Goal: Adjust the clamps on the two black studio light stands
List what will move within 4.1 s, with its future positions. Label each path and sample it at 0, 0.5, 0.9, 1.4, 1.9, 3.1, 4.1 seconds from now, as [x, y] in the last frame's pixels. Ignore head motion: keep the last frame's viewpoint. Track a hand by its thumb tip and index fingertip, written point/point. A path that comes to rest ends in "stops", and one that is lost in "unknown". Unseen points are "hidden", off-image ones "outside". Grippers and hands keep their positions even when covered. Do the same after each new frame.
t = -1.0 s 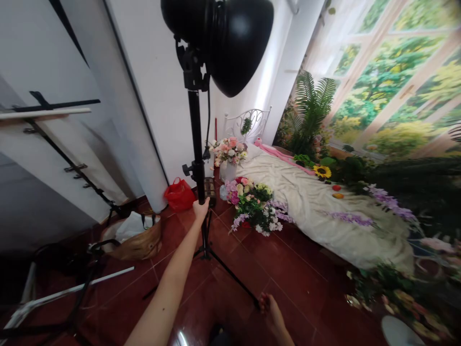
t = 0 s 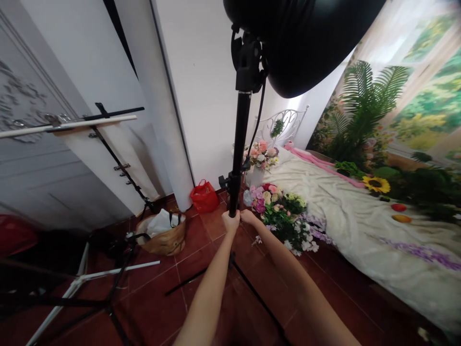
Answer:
black light stand with dome lamp: [237, 163] [237, 163] [237, 164] [237, 163] [238, 165] [235, 194] [235, 196]
left hand: [238, 211]/[237, 216] [238, 210]/[238, 215] [238, 211]/[238, 216] [238, 210]/[238, 215] [239, 211]/[238, 215] [234, 231]/[231, 223] [238, 229]/[233, 223]
right hand: [235, 210]/[235, 211] [239, 213]/[241, 220] [238, 213]/[240, 218] [244, 206]/[243, 206] [225, 195]/[230, 181] [225, 220]/[230, 213] [239, 214]/[240, 212]

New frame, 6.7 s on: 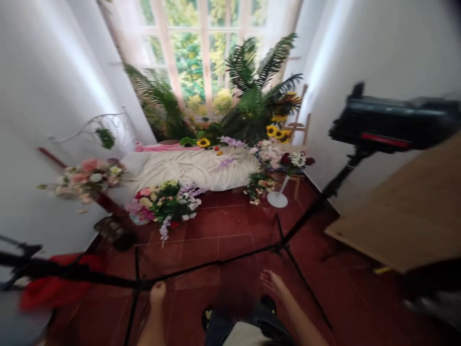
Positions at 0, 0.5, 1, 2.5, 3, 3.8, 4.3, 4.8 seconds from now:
black light stand with red-labelled LED light: [339, 180] [339, 180] [339, 180] [344, 171] [350, 156] [378, 118] [360, 120] [362, 119]
right hand: [268, 272]/[266, 271] [338, 217]/[338, 217] [345, 203]/[348, 207] [339, 187]/[342, 182] [353, 166]/[354, 163] [388, 144]/[399, 132] [356, 204]/[355, 202] [355, 205]/[352, 210]

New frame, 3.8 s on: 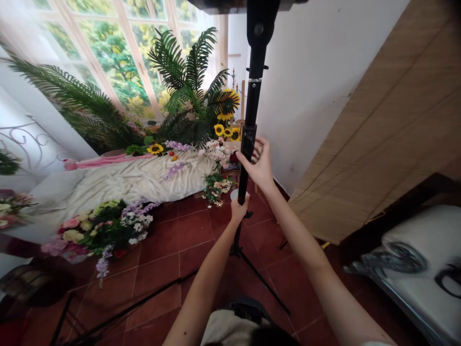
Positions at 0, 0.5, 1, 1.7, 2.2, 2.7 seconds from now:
right hand: [240, 157]/[251, 140] [253, 215]/[255, 212] [254, 216]/[254, 220] [256, 212]/[252, 223] [251, 215]/[254, 218] [253, 210]/[252, 223]

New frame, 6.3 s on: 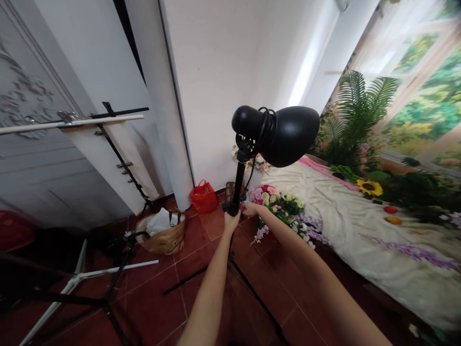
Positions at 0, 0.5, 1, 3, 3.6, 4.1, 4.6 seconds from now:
black light stand with dome lamp: [238, 185] [238, 184] [237, 184] [237, 185] [240, 166] [242, 157] [240, 156]

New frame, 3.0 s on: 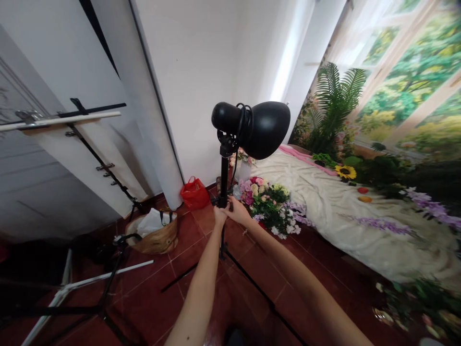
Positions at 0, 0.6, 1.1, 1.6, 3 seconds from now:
black light stand with dome lamp: [224, 179] [225, 160] [225, 151] stops
right hand: [223, 211]/[227, 199] [217, 188]/[223, 177] [219, 181]/[225, 165] [236, 206]/[236, 204] [234, 204]/[232, 203]

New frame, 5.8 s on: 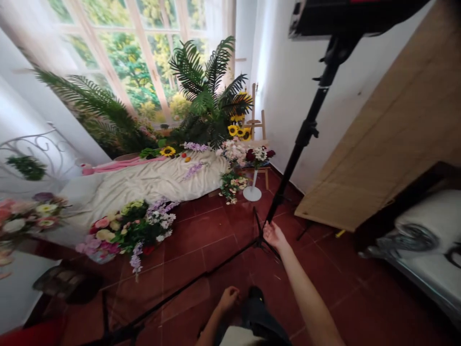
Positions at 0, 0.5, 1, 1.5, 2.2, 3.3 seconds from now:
left hand: [243, 291]/[240, 293] [269, 214]/[266, 215] [299, 177]/[294, 183] [293, 177]/[291, 183] stops
right hand: [270, 224]/[268, 223] [296, 196]/[300, 198] [298, 194]/[303, 196] [294, 195]/[297, 196] [296, 194]/[295, 199] [306, 129]/[311, 120]

